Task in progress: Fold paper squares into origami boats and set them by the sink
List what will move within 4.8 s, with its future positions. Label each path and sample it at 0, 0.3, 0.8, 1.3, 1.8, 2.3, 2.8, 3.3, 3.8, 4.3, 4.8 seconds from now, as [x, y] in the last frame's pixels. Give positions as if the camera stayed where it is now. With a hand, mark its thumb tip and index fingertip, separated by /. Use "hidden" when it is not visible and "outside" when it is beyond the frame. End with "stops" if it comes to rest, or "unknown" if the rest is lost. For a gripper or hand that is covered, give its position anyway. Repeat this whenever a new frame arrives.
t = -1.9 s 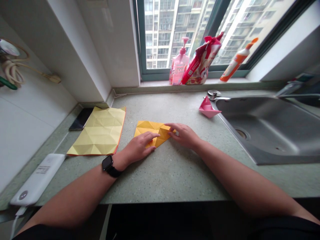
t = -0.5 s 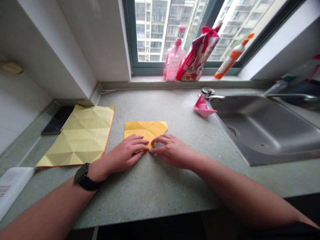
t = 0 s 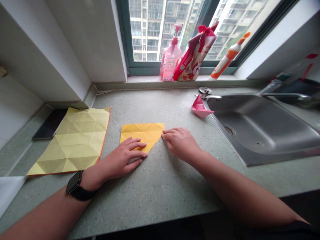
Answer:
orange-yellow folded origami paper: [142, 135] [142, 135] [144, 137] [143, 136] [145, 140] [145, 140] [148, 140] [147, 139] stops
left hand: [141, 161]/[149, 159] [141, 162]/[149, 158] [140, 159]/[146, 146] [120, 146]/[128, 144] [131, 142]/[132, 136] [136, 144]/[141, 142] [142, 149]/[144, 143] [144, 157]/[148, 155] [145, 164]/[148, 162] [133, 153]/[136, 150] [123, 144]/[123, 146]
right hand: [164, 139]/[160, 140] [171, 128]/[169, 131] [155, 146]/[151, 146] [158, 142]/[157, 145] [156, 150]/[151, 152] [156, 149]/[155, 151] [156, 148]/[153, 150] [153, 150]/[145, 150] [153, 154]/[145, 153] stops

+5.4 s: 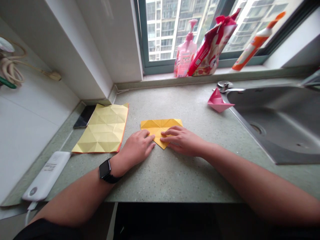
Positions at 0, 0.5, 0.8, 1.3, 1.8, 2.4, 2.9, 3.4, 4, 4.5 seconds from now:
orange-yellow folded origami paper: [160, 131] [159, 131] [159, 130] [163, 131] [159, 139] [163, 138] [161, 136] [162, 137] [161, 135] [160, 132]
left hand: [154, 145]/[155, 140] [159, 154]/[162, 151] [162, 155]/[167, 148] [152, 141]/[151, 140] [150, 139]/[148, 129] [163, 154]/[163, 140] [148, 144]/[157, 142] [149, 143]/[153, 145] [147, 132]/[150, 127] [143, 131]/[150, 125]
right hand: [168, 146]/[159, 143] [167, 140]/[159, 140] [166, 137]/[159, 134] [169, 139]/[164, 134] [179, 135]/[162, 131] [170, 139]/[165, 141] [173, 139]/[166, 141] [174, 139]/[171, 142] [175, 130]/[168, 127] [174, 130]/[167, 132]

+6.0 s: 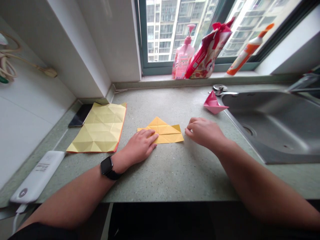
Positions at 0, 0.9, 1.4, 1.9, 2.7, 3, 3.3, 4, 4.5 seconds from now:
orange-yellow folded origami paper: [160, 132] [157, 132] [157, 132] [157, 131] [157, 129] [157, 128] [154, 125] [156, 131] [158, 132]
left hand: [155, 144]/[158, 138] [152, 142]/[151, 138] [142, 141]/[138, 140] [139, 144]/[143, 138] [143, 133]/[143, 134] [142, 130]/[139, 127] [130, 119]/[126, 108] [157, 158]/[156, 139] [154, 151]/[154, 138]
right hand: [186, 128]/[188, 134] [164, 141]/[158, 137] [164, 142]/[158, 137] [164, 143]/[158, 136] [169, 138]/[162, 134] [174, 129]/[167, 128] [171, 130]/[166, 127] [174, 132]/[163, 122] [169, 135]/[167, 137]

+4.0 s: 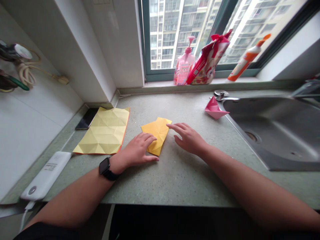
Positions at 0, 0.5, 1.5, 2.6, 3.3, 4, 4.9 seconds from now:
left hand: [158, 161]/[158, 142] [156, 154]/[156, 142] [149, 143]/[152, 144] [150, 144]/[158, 143] [155, 150]/[161, 145] stops
right hand: [176, 136]/[165, 126] [171, 139]/[169, 141] [172, 143]/[164, 144] [173, 135]/[166, 131] [167, 146]/[160, 146] [176, 144]/[178, 148] [166, 149]/[160, 144]

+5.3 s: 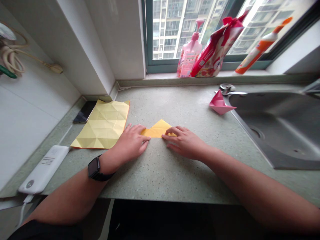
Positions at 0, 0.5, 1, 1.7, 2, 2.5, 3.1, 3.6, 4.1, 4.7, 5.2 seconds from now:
orange-yellow folded origami paper: [159, 131] [160, 131] [162, 130] [164, 130] [154, 124] [158, 130] [154, 133] [152, 134] stops
left hand: [147, 142]/[150, 142] [141, 134]/[139, 139] [150, 144]/[156, 140] [152, 146]/[153, 142] [153, 144]/[152, 139] [159, 153]/[165, 140] [157, 151]/[159, 142] [159, 157]/[163, 145] [162, 158]/[166, 144] stops
right hand: [168, 145]/[161, 139] [168, 145]/[161, 139] [171, 144]/[165, 142] [178, 128]/[176, 131] [172, 139]/[169, 141] [167, 147]/[162, 138] [170, 141]/[167, 141] [171, 141]/[168, 142] [171, 136]/[170, 138] [171, 134]/[171, 136] [168, 137]/[166, 130]

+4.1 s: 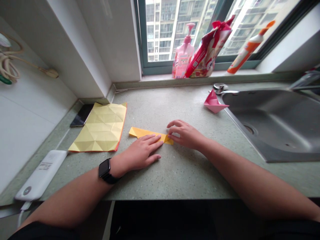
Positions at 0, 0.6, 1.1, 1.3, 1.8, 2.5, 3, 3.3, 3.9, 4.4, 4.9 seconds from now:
orange-yellow folded origami paper: [150, 136] [151, 136] [151, 136] [152, 136] [151, 136] [152, 136] [152, 136] [152, 136] [154, 139] [157, 134] [158, 128]
left hand: [161, 158]/[164, 144] [162, 157]/[166, 141] [163, 156]/[166, 142] [162, 156]/[165, 143] [162, 155]/[164, 143] [161, 155]/[165, 143] [161, 155]/[164, 143] [162, 155]/[166, 143] [144, 140]/[151, 133] [140, 132]/[140, 134] [147, 136]/[147, 137]
right hand: [168, 136]/[168, 138] [168, 133]/[168, 136] [166, 137]/[163, 130] [164, 139]/[162, 129] [169, 135]/[168, 122] [165, 138]/[162, 125] [172, 134]/[170, 119] [176, 123]/[171, 118] [169, 140]/[166, 142] [174, 133]/[169, 134] [168, 146]/[162, 146]

